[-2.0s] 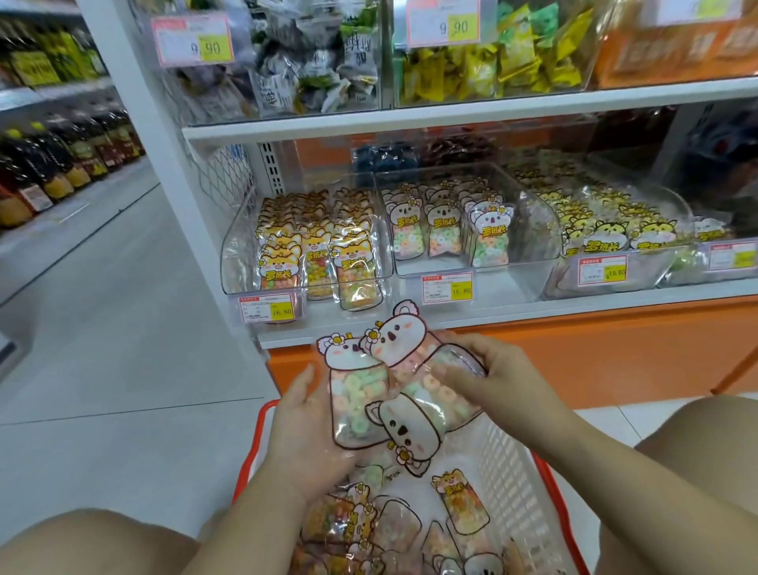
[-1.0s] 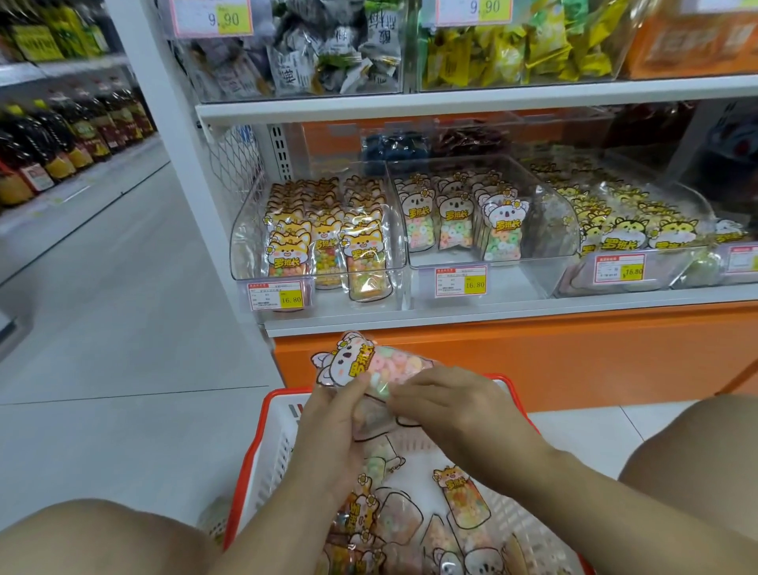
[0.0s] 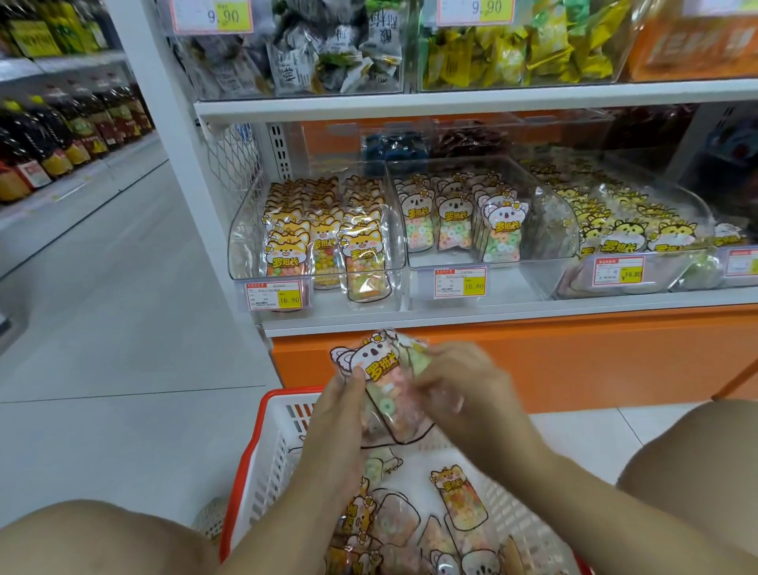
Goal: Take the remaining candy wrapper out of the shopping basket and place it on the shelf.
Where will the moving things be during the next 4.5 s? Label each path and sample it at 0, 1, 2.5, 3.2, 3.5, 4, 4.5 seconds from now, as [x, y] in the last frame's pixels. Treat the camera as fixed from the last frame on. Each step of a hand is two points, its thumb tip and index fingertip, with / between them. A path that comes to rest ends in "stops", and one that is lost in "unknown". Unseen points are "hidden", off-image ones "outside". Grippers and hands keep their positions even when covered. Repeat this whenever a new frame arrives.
bunch of koala candy packets: [388, 385] [440, 245] [450, 237] [434, 239] [437, 244] [450, 242] [447, 244]
left hand: [367, 368]/[380, 378] [426, 210]/[411, 206] [444, 256]/[434, 224] [434, 253]/[422, 240] [429, 261]/[422, 245] [458, 254]/[416, 239] [460, 258]/[415, 233]
right hand: [414, 388]/[415, 391] [463, 265]/[471, 194] [461, 257]/[479, 192] [496, 245]/[486, 241] [492, 253]/[474, 248] [487, 254]/[487, 251] [484, 257]/[479, 254]

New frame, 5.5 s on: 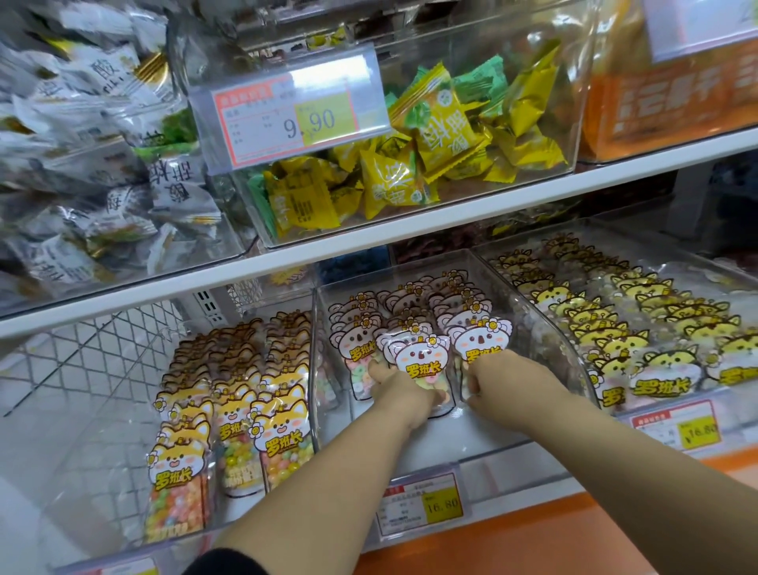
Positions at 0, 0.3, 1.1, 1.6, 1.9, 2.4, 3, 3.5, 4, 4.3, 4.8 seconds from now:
left hand: [442, 395]/[377, 368] [444, 404]/[384, 378] outside outside outside outside outside outside outside outside outside
right hand: [479, 391]/[476, 392] [478, 382]/[474, 380] outside outside outside outside outside outside outside outside outside

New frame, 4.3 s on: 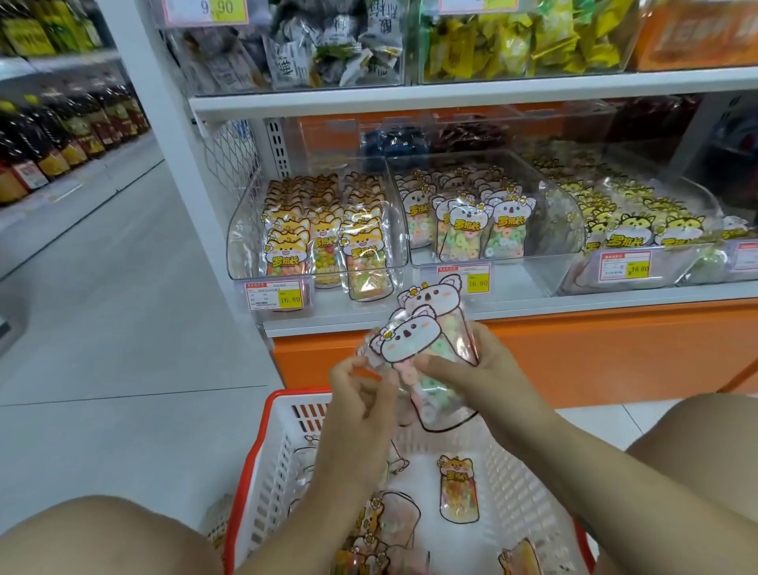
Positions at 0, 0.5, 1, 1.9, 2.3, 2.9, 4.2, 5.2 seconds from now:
bunch of koala candy packets: [426, 353] [368, 362] [390, 359] [478, 209] [461, 217] [431, 255] [425, 248] [418, 231]
left hand: [400, 374]/[382, 354] [400, 355]/[405, 355] [364, 355]/[424, 355] [487, 226]/[446, 202] [463, 232]/[432, 181] [429, 233]/[422, 205] [401, 194]/[401, 189] [442, 267]/[442, 258]
right hand: [418, 369]/[432, 334] [389, 376]/[372, 351] [405, 374]/[392, 360] [477, 216]/[467, 223] [458, 238]/[451, 213] [441, 253]/[449, 243] [429, 259]/[454, 253] [477, 230]/[490, 240]

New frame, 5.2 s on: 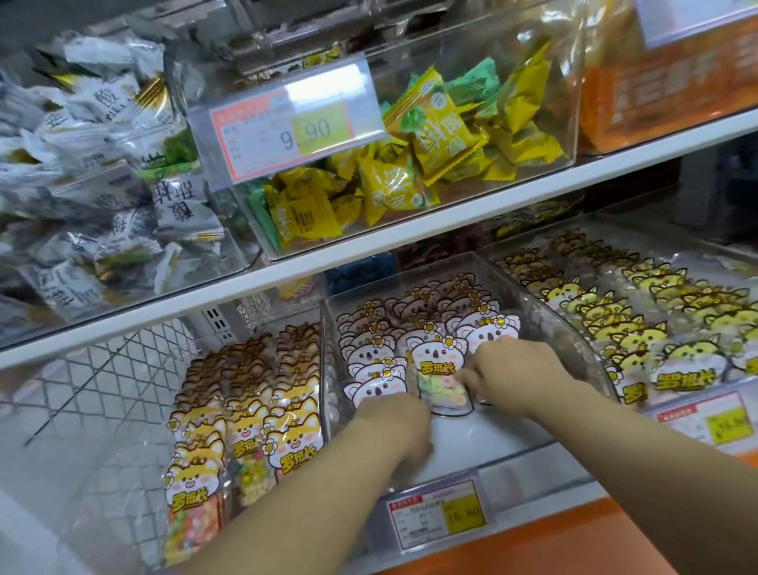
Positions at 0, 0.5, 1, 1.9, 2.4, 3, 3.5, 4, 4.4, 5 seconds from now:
bunch of koala candy packets: [379, 391] [379, 395] [379, 397] [383, 424] stops
left hand: [422, 441]/[424, 416] [434, 454]/[426, 431] [435, 459]/[423, 427] outside/[404, 564] outside outside outside outside outside outside
right hand: [457, 371]/[481, 380] [460, 385]/[465, 387] [478, 382]/[494, 385] [465, 563]/[450, 532] outside outside outside outside outside outside

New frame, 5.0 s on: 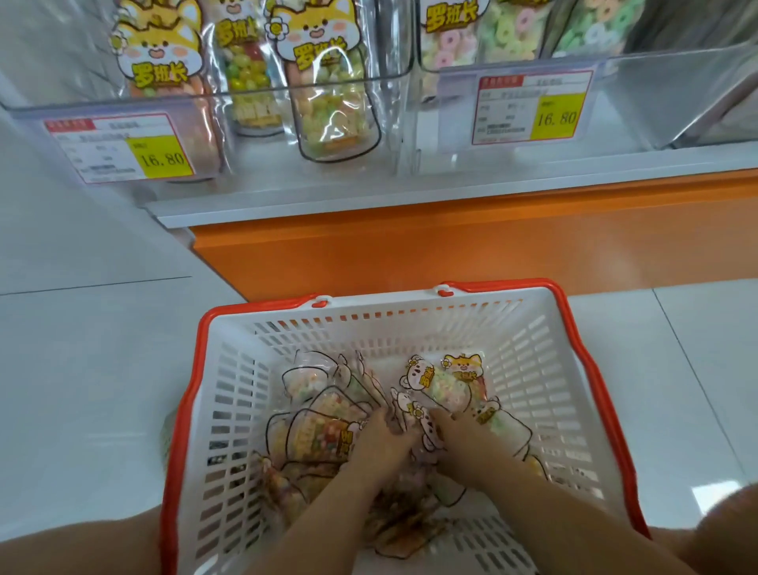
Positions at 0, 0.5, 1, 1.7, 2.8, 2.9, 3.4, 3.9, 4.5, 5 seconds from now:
bunch of koala candy packets: [417, 421] [422, 390] [413, 419] [405, 432] [385, 428] [393, 427] [416, 386] [512, 303] outside outside
left hand: [420, 428]/[389, 407] [415, 387]/[417, 398] [421, 369]/[412, 402] [396, 412]/[383, 426] [368, 414]/[358, 407] [369, 410]/[361, 407] [382, 369]/[373, 355] [431, 273]/[439, 267] outside outside
right hand: [437, 465]/[432, 418] [418, 394]/[425, 391] [412, 404]/[398, 417] [437, 428]/[447, 394] [428, 370]/[437, 371] [438, 364]/[444, 369] [430, 404]/[450, 389] [501, 381]/[460, 306] outside outside

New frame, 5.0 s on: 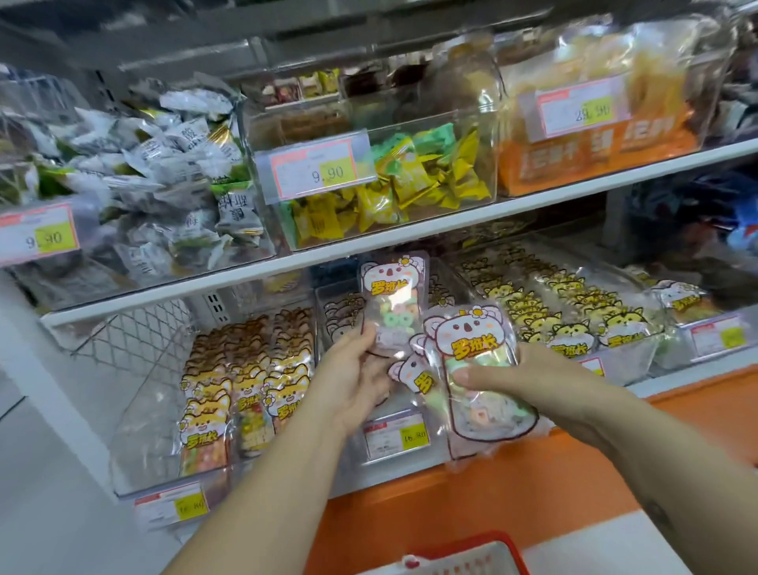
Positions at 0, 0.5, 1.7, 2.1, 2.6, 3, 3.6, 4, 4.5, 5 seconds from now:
bunch of koala candy packets: [456, 362] [481, 323] [458, 364] [457, 372] [461, 374] [463, 373] [472, 381] stops
left hand: [382, 335]/[390, 331] [439, 377]/[438, 371] [471, 397]/[432, 359] [462, 394]/[458, 382] [469, 393]/[460, 387] [456, 387]/[432, 398] [419, 496]/[439, 484] outside outside outside
right hand: [447, 383]/[452, 369] [463, 324]/[473, 315] [482, 354]/[470, 301] [485, 371]/[466, 352] [489, 372]/[471, 342] [482, 360]/[459, 341] [450, 468]/[436, 451] outside outside outside

